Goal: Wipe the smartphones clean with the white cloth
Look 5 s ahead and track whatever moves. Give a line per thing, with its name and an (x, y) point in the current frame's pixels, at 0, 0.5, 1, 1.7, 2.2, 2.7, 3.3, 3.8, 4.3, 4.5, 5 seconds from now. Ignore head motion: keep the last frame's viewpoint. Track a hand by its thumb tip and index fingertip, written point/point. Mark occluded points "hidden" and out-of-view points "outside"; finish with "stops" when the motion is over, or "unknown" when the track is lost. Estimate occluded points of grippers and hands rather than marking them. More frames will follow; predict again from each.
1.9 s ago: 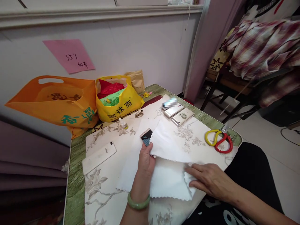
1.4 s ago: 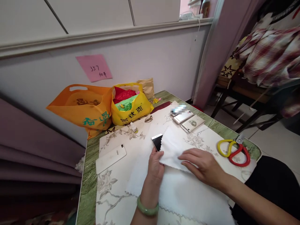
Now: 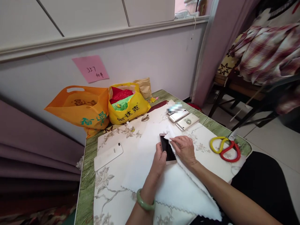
white cloth with zigzag edges: (173, 175) (177, 173) (171, 175) (169, 168) stops
left hand: (166, 151)/(165, 143) (168, 150)/(164, 142) (156, 163)/(149, 151) (155, 162)/(147, 149) (154, 163)/(148, 151) (163, 163)/(158, 150) stops
right hand: (172, 140)/(170, 139) (182, 132)/(179, 130) (169, 154)/(161, 149) (166, 156)/(160, 141) (168, 149)/(164, 136) (168, 146)/(163, 137) (164, 149)/(159, 138) (164, 145)/(159, 136) (168, 144)/(164, 133) (168, 158)/(160, 145) (163, 149)/(158, 137)

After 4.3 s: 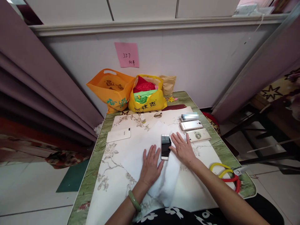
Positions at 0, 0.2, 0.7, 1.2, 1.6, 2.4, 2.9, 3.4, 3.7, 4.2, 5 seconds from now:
left hand: (161, 161)/(161, 149) (161, 161)/(161, 149) (161, 161)/(161, 149) (160, 161)/(161, 149) (161, 161)/(161, 149) (161, 161)/(161, 149) (173, 158)/(163, 146) (161, 161)/(157, 148) stops
right hand: (169, 148)/(170, 137) (165, 159)/(162, 145) (163, 149)/(163, 138) (169, 149)/(167, 137) (170, 166)/(165, 153) (177, 158)/(173, 147) (184, 153)/(182, 143) (181, 153)/(179, 142) (161, 166)/(157, 154) (161, 164)/(157, 151) (164, 157)/(160, 146)

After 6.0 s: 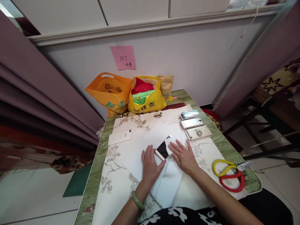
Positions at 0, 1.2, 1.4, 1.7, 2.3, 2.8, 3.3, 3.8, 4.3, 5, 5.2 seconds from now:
right hand: (172, 155)/(167, 147) (158, 163)/(156, 152) (163, 167)/(161, 157) (159, 158)/(157, 148) (172, 146)/(173, 137) (169, 143)/(171, 135) (173, 145)/(173, 137) (175, 150)/(175, 141) (175, 151)/(176, 142) (173, 157)/(171, 147) (171, 162)/(167, 152)

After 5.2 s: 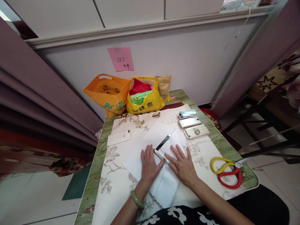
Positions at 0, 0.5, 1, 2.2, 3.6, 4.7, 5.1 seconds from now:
right hand: (170, 161)/(166, 152) (167, 158)/(163, 149) (164, 152)/(162, 143) (164, 164)/(158, 156) (160, 157)/(158, 147) (169, 152)/(170, 141) (168, 150)/(168, 139)

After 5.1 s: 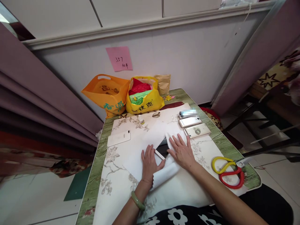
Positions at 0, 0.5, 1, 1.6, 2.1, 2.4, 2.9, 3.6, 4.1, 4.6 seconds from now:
right hand: (168, 150)/(169, 139) (170, 153)/(171, 141) (171, 153)/(171, 141) (170, 155)/(168, 144) (158, 163)/(156, 152) (164, 169)/(161, 157) (163, 169)/(161, 157) (162, 167)/(161, 156) stops

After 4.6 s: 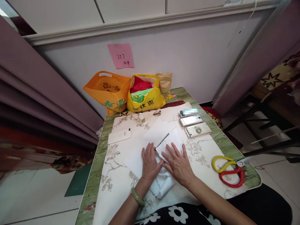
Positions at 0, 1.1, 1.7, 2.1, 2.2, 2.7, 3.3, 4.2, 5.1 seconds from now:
right hand: (162, 164)/(161, 153) (163, 159)/(164, 148) (165, 158)/(166, 146) (165, 151)/(166, 142) (166, 152)/(167, 143) (167, 149)/(168, 139) (169, 147)/(171, 137) (174, 148)/(176, 139) (172, 146)/(174, 137)

